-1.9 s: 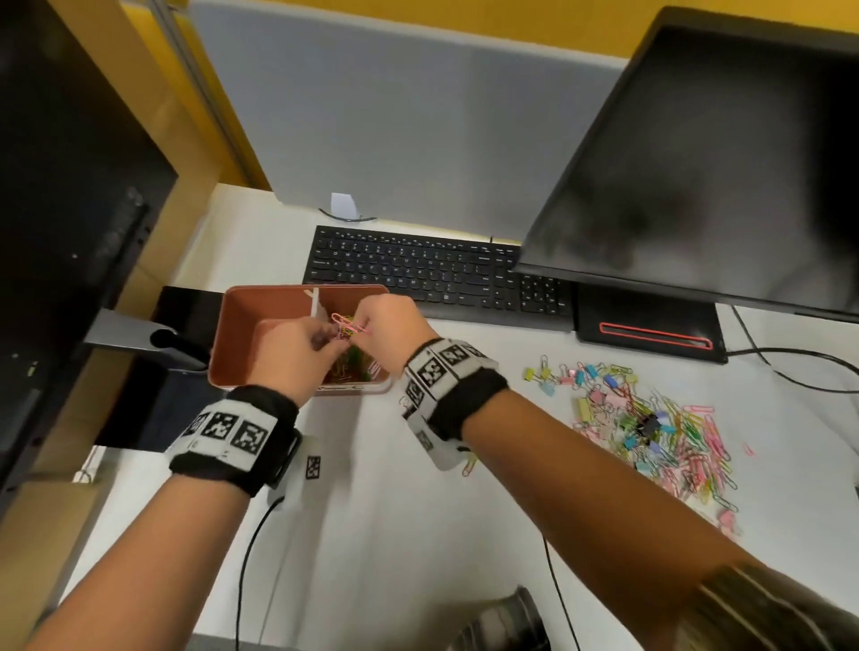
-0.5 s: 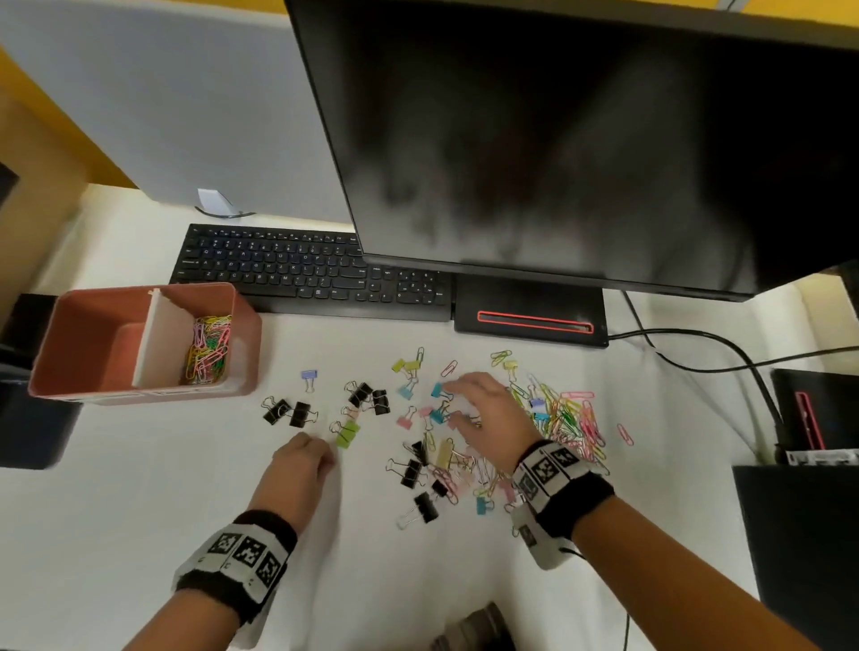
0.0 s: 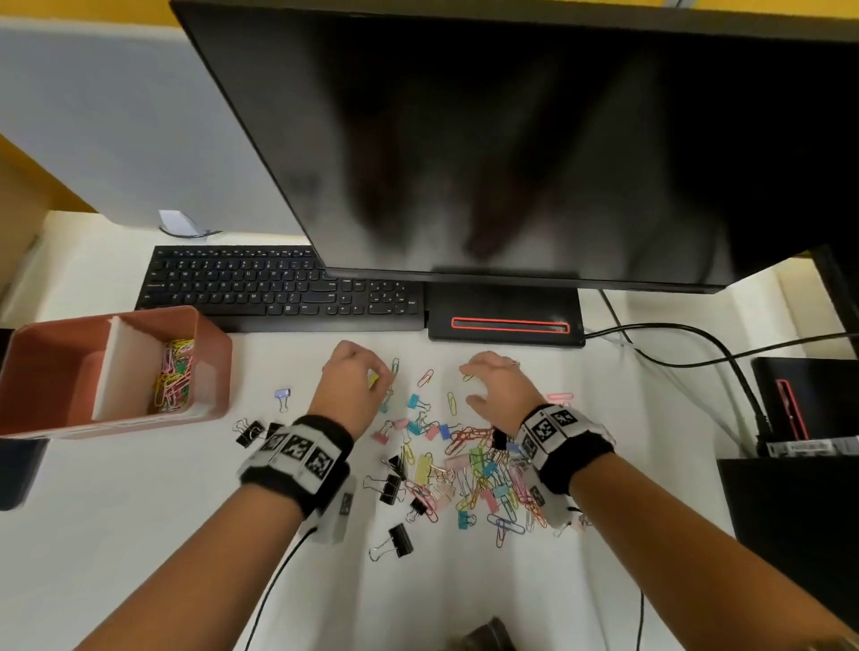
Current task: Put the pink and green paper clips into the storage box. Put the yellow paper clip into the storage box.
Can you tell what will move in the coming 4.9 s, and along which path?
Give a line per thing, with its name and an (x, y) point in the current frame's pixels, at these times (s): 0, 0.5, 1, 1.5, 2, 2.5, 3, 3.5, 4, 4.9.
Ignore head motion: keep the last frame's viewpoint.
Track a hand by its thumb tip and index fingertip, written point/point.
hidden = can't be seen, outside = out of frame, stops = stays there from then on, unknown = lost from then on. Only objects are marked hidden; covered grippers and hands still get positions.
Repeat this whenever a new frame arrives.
small bunch of pink and yellow paper clips: (425, 378) (425, 378) (425, 378) (425, 378) (433, 377) (437, 386) (440, 402) (464, 402) (453, 395) (444, 406)
left hand: (384, 374)/(386, 378) (389, 363)/(390, 353) (386, 368)/(386, 365) (416, 354)/(415, 357) (428, 371)/(429, 367) (435, 389)/(438, 386) (432, 393)/(435, 396) (465, 401)/(464, 392) (440, 409)/(445, 399) (442, 395)/(440, 389)
right hand: (471, 395)/(461, 368) (448, 404)/(450, 387) (458, 397)/(449, 388) (488, 384)/(484, 384) (512, 391)/(504, 390) (500, 398)/(494, 396) (493, 415)/(490, 412) (502, 406)/(498, 407) (503, 421)/(491, 421) (507, 405)/(502, 404)

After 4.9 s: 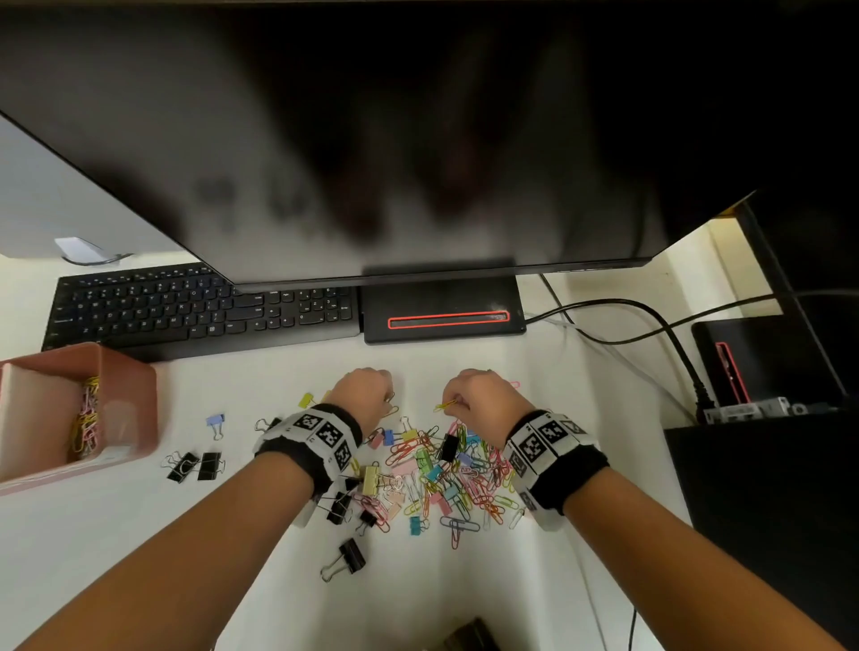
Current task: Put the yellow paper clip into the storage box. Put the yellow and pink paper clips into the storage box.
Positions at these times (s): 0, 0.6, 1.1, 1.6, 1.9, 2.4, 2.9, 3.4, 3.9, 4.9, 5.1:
yellow paper clip: (444, 405) (445, 406) (167, 385) hidden hidden hidden hidden hidden hidden hidden hidden
small bunch of pink and yellow paper clips: (391, 409) (391, 408) (74, 385) (49, 416) hidden hidden hidden hidden hidden hidden hidden
bunch of yellow and pink paper clips: hidden hidden hidden hidden hidden hidden hidden (409, 446) (411, 457) (449, 427) (429, 421)
left hand: (386, 400)/(384, 393) (383, 413)/(377, 404) (84, 391)/(71, 401) (39, 421)/(57, 391) (245, 470)/(259, 463) (348, 491)/(354, 489) (320, 479)/(324, 468) (332, 464)/(343, 468) (365, 432)/(371, 415) (363, 438)/(360, 424) (370, 422)/(368, 420)
right hand: (448, 403)/(445, 402) (448, 405)/(444, 402) (161, 387)/(168, 386) (81, 405)/(87, 389) (362, 455)/(358, 457) (450, 453)/(445, 424) (434, 441)/(428, 429) (426, 443)/(416, 434) (413, 453)/(410, 451) (447, 429)/(442, 412) (430, 423)/(431, 410)

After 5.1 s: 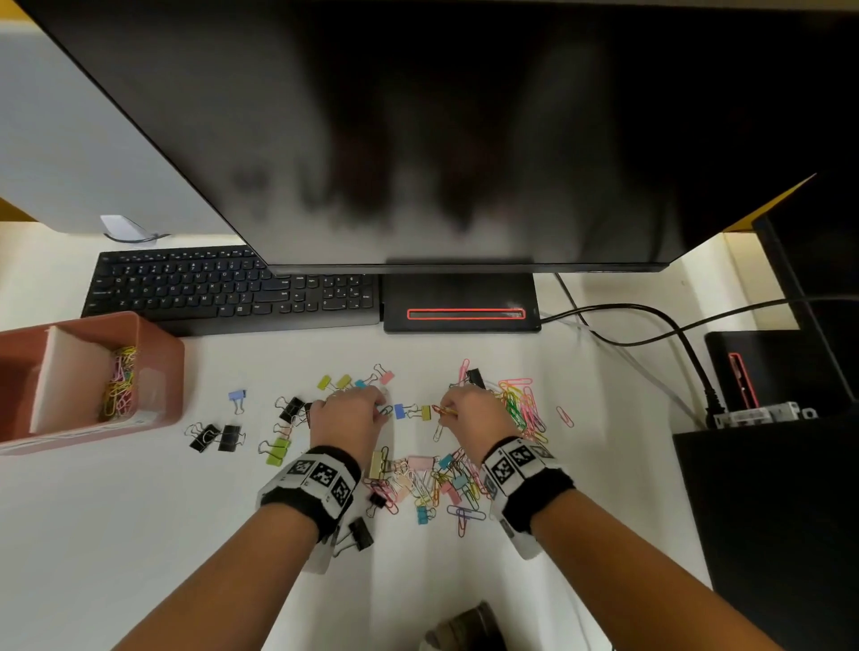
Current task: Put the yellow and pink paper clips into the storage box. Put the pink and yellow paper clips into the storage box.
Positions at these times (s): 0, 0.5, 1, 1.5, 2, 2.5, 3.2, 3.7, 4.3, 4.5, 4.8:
bunch of yellow and pink paper clips: (442, 411) (448, 417) (440, 426) (443, 419) (414, 396) (423, 402) (371, 456) (373, 456) (338, 454) stops
small bunch of pale paper clips: hidden hidden hidden hidden hidden hidden (287, 465) (299, 477) (293, 471) (294, 473) (260, 451)
left hand: (385, 407)/(382, 405) (371, 413)/(377, 412) (381, 475)/(377, 487) (327, 447)/(327, 450) (359, 454)/(366, 451) (351, 456)/(355, 457) (290, 468)/(296, 457) (295, 470)/(297, 469) (284, 465)/(290, 461) (279, 466)/(296, 469) (274, 451)/(276, 456)
right hand: (442, 412)/(445, 400) (453, 415)/(447, 416) (452, 425)/(443, 420) (446, 416)/(442, 413) (417, 396)/(415, 392) (423, 398)/(425, 398) (380, 456)/(374, 448) (384, 455)/(378, 445) (342, 454)/(342, 453) (344, 453)/(340, 446) (345, 464)/(346, 457)

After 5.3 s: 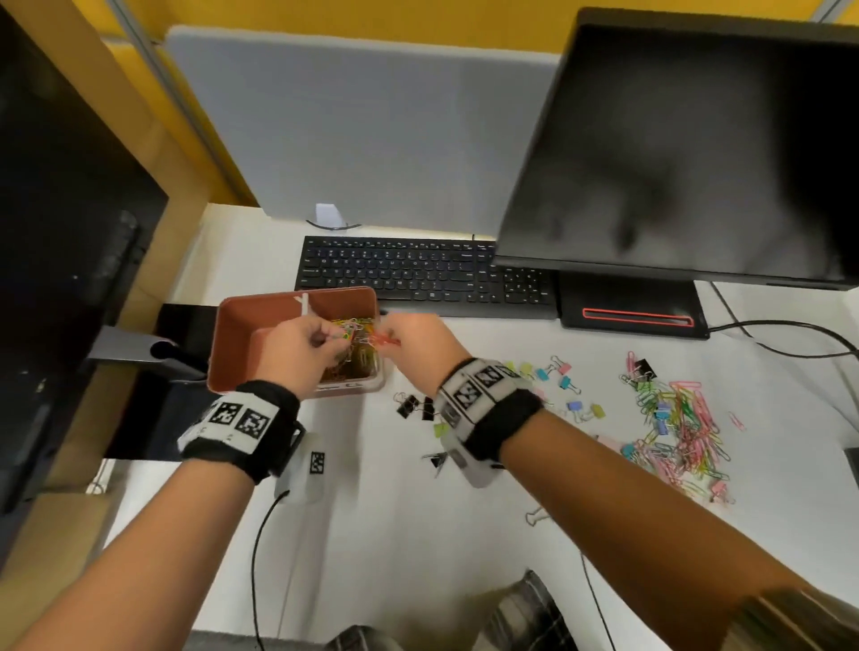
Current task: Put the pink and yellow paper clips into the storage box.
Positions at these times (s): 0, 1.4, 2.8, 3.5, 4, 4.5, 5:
bunch of pink and yellow paper clips: hidden hidden hidden (636, 452) (685, 472) (644, 482) (639, 486)
left hand: (344, 343)/(347, 341) (568, 472)/(571, 448) (600, 444)/(608, 445) (570, 436)/(571, 439) (622, 468)/(612, 478) (630, 467)/(589, 442) (591, 454)/(577, 454)
right hand: (382, 343)/(380, 342) (676, 486)/(656, 460) (648, 439)/(629, 434) (645, 449)/(635, 448) (682, 476)/(678, 470) (661, 485)/(639, 474) (648, 480)/(641, 478)

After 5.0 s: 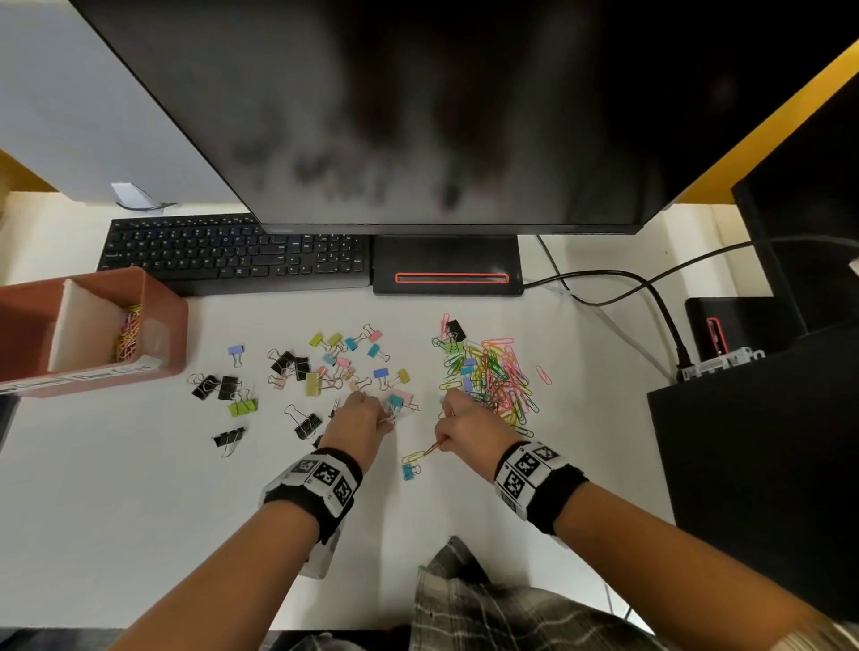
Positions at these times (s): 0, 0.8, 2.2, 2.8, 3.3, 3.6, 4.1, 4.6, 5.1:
bunch of pink and yellow paper clips: (435, 447) (415, 402) (447, 419) (454, 389) (422, 383) (382, 376) (359, 403) (351, 401) (366, 387)
pale pink and yellow paper clips: hidden (372, 425) (414, 453) (408, 445) (364, 413) (313, 423) (288, 426) (344, 409) (322, 390)
left hand: (389, 419)/(379, 421) (368, 427)/(376, 425) (417, 450)/(410, 449) (403, 440)/(396, 438) (365, 425)/(359, 427) (314, 428)/(305, 427) (296, 429)/(285, 428) (356, 413)/(346, 417) (326, 399)/(317, 409)
right hand: (441, 440)/(441, 438) (417, 406)/(417, 397) (450, 420)/(447, 413) (445, 400)/(447, 401) (415, 400)/(417, 401) (372, 391)/(376, 397) (356, 391)/(361, 399) (351, 382)/(355, 388) (374, 375)/(379, 382)

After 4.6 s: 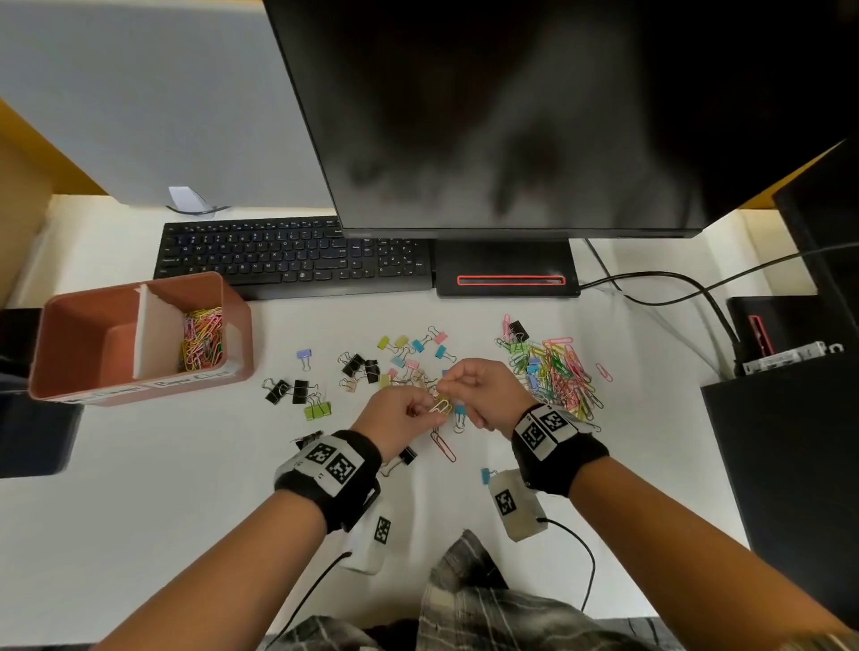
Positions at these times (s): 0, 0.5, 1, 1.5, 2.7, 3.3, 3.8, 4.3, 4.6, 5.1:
bunch of pink and yellow paper clips: (440, 401) (454, 387) (426, 401) (418, 393) (485, 412) (415, 369) (171, 312) hidden hidden hidden
pale pink and yellow paper clips: (434, 409) (412, 391) (409, 396) (398, 389) (444, 444) (366, 395) (167, 318) hidden hidden hidden
left hand: (447, 413)/(435, 417) (417, 400)/(409, 410) (420, 408)/(422, 412) (410, 400)/(416, 404) (433, 443)/(449, 421) (372, 402)/(372, 404) (175, 322)/(179, 321) (346, 367)/(355, 363) (470, 429)/(476, 420) (529, 401)/(539, 382)
right hand: (439, 383)/(444, 388) (462, 375)/(467, 382) (427, 394)/(439, 393) (427, 393)/(439, 391) (485, 410)/(497, 409) (419, 367)/(429, 363) (174, 315)/(170, 314) (440, 371)/(436, 365) (545, 438)/(535, 410) (541, 423)/(534, 421)

